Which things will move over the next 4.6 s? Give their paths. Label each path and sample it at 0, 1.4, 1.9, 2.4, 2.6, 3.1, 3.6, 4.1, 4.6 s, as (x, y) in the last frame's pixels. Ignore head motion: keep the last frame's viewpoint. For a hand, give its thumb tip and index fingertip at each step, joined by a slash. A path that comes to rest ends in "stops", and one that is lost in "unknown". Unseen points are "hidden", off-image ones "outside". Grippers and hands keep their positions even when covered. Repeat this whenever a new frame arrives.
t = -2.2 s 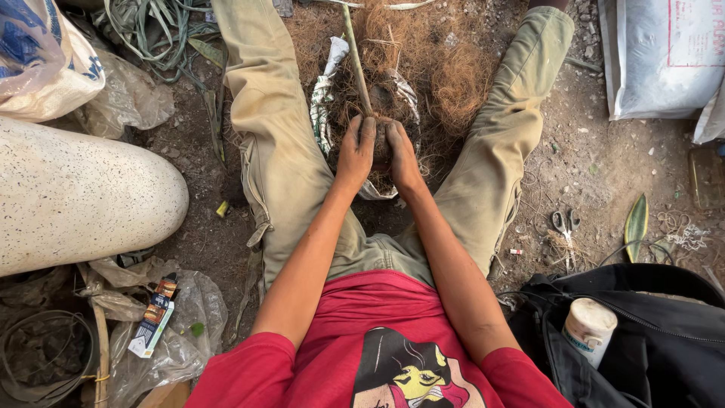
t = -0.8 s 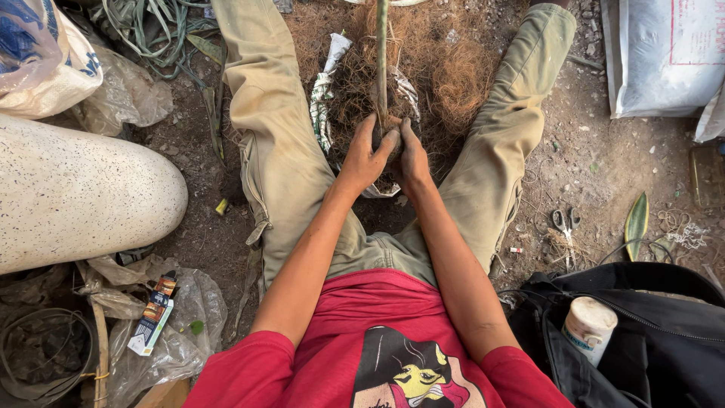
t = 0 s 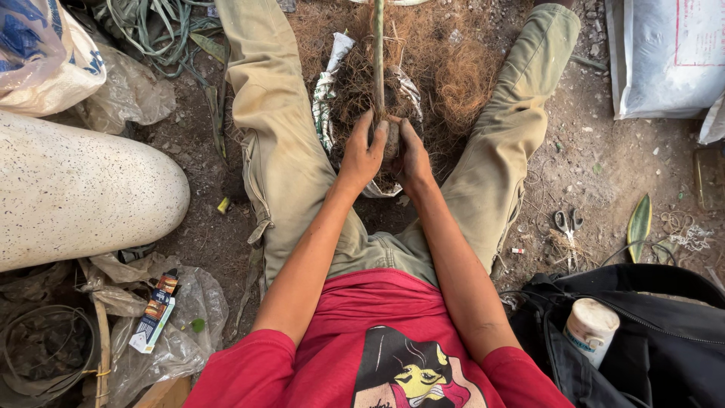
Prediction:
left hand: (384, 123)/(380, 107) (377, 118)/(385, 109) (384, 123)/(382, 109) (378, 120)/(387, 113) (393, 132)/(393, 119) (381, 122)/(388, 116) (392, 132)/(371, 113) (384, 128)/(367, 114) (383, 127)/(378, 117)
right hand: (405, 125)/(388, 122) (396, 130)/(386, 125) (407, 117)/(384, 121) (407, 120)/(391, 119) (404, 124)/(388, 120) (406, 119)/(384, 124) (408, 118)/(386, 118) (403, 127)/(392, 119) (416, 119)/(400, 110)

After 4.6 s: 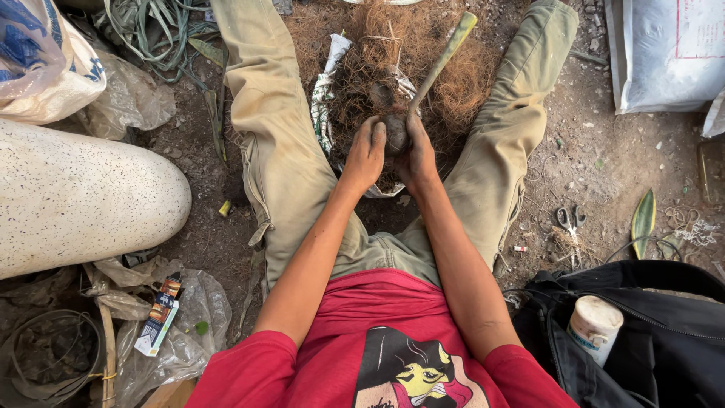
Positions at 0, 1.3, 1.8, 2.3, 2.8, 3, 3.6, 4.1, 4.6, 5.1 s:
soil ball with snake plant leaf: (395, 133) (395, 141) (364, 137) (365, 142) (366, 142) (368, 139) (374, 137) (377, 134) (374, 138) (367, 138)
left hand: (380, 127)/(375, 117) (397, 137)/(381, 130) (380, 126)/(366, 121) (366, 121)/(363, 124) (367, 116)/(364, 120) (355, 114)/(363, 121) (366, 122)/(356, 114) (363, 122)/(364, 113) (356, 122)/(366, 120) (358, 126)/(359, 115)
right hand: (413, 118)/(396, 109) (407, 124)/(397, 120) (406, 127)/(393, 117) (388, 105)/(400, 91) (392, 105)/(402, 94) (390, 125)/(395, 111) (411, 132)/(408, 123) (396, 137)/(399, 125) (381, 143)/(382, 134) (370, 135)/(367, 116)

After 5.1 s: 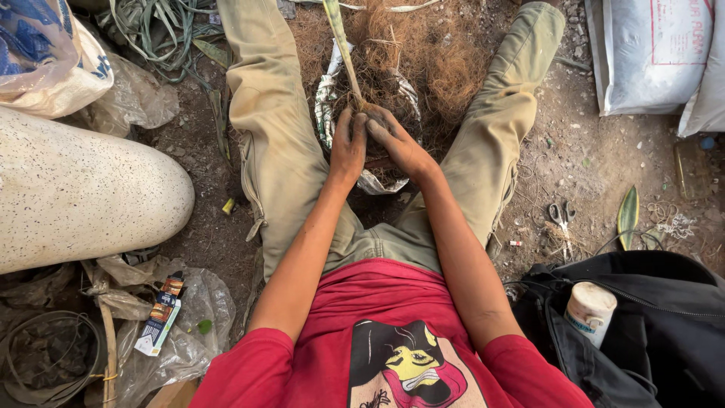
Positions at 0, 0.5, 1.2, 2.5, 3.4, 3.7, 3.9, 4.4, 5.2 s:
soil ball with snake plant leaf: (369, 129) (371, 128) (376, 123) (386, 128) (379, 123) (381, 129) (382, 133) (389, 133) (389, 128)
left hand: (361, 117)/(361, 108) (363, 112)/(356, 102) (367, 110)/(367, 108) (395, 129)/(378, 104) (362, 108)/(374, 101) (374, 113)/(375, 115) (374, 109)/(381, 115) (396, 123)/(383, 108) (384, 115)/(379, 106)
right hand: (374, 124)/(369, 108) (379, 119)/(369, 109) (381, 129)/(379, 108) (403, 112)/(383, 113) (396, 121)/(386, 107) (397, 119)/(382, 108) (386, 125)/(385, 106) (407, 108)/(389, 131) (409, 117)/(389, 122)

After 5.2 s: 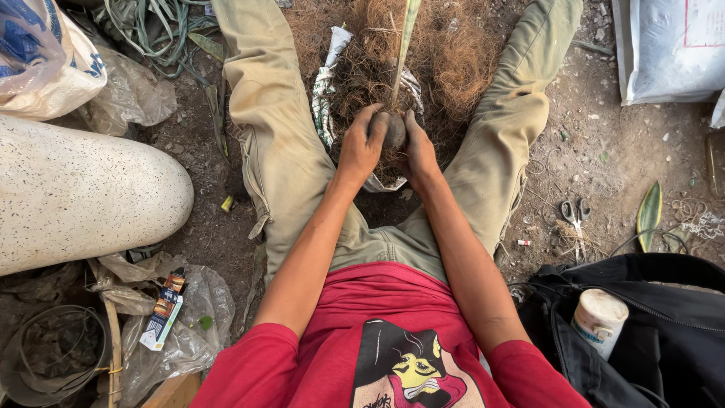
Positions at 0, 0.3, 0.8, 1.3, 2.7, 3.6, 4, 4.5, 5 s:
left hand: (384, 116)/(380, 105) (393, 127)/(388, 111) (394, 124)/(377, 98) (385, 119)/(386, 99) (356, 107)/(364, 114) (381, 114)/(384, 110) (383, 121)/(374, 111) (375, 113)/(378, 101) (396, 129)/(381, 97)
right hand: (411, 116)/(392, 121) (397, 117)/(393, 118) (404, 117)/(391, 112) (422, 107)/(395, 111) (383, 129)/(386, 111) (413, 114)/(391, 124) (395, 123)/(386, 113) (399, 119)/(390, 113) (412, 113)/(380, 126)

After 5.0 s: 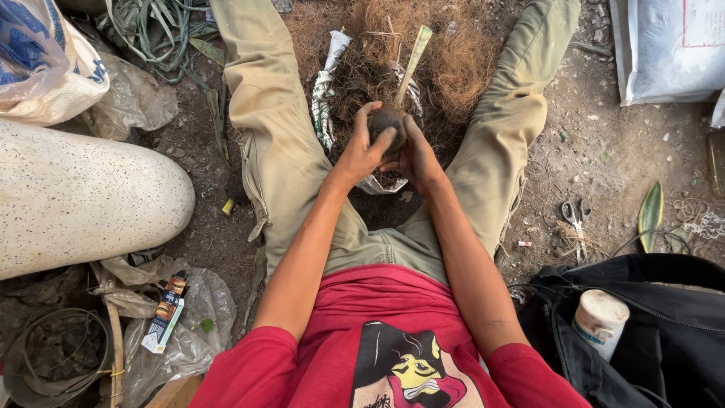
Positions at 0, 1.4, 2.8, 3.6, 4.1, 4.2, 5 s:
soil ball with snake plant leaf: (387, 127) (386, 138) (389, 137) (380, 141) (382, 142) (384, 145) (390, 136)
left hand: (394, 132)/(380, 100) (376, 118)/(381, 115) (397, 135)/(383, 105) (387, 133)/(383, 128) (365, 113)/(365, 115) (347, 108)/(361, 100) (381, 120)/(385, 113)
right hand: (410, 116)/(379, 129) (393, 136)/(380, 118) (407, 110)/(389, 110) (398, 125)/(377, 133) (395, 119)/(372, 125) (401, 125)/(380, 119) (407, 121)/(390, 121)

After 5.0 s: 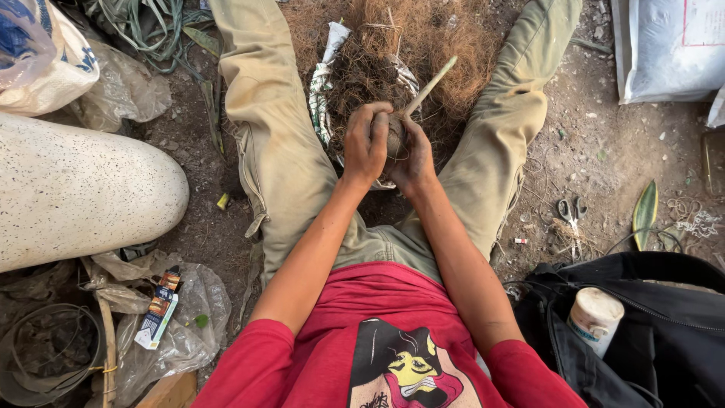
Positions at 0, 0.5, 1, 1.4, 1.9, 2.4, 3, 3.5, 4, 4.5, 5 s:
left hand: (383, 116)/(388, 110) (385, 119)/(387, 108) (384, 119)/(387, 107) (387, 120)/(391, 111) (384, 118)/(380, 108) (372, 115)/(380, 110) (375, 114)/(387, 109) (397, 128)/(383, 103) (381, 117)/(387, 101) (395, 127)/(379, 100) (395, 138)/(381, 97)
right hand: (409, 118)/(392, 118) (412, 121)/(399, 110) (401, 121)/(399, 114) (404, 121)/(397, 116) (403, 119)/(396, 102) (402, 122)/(397, 110) (423, 110)/(397, 106) (410, 115)/(389, 117) (419, 110)/(393, 113) (412, 113)/(389, 115) (414, 116)/(391, 116)

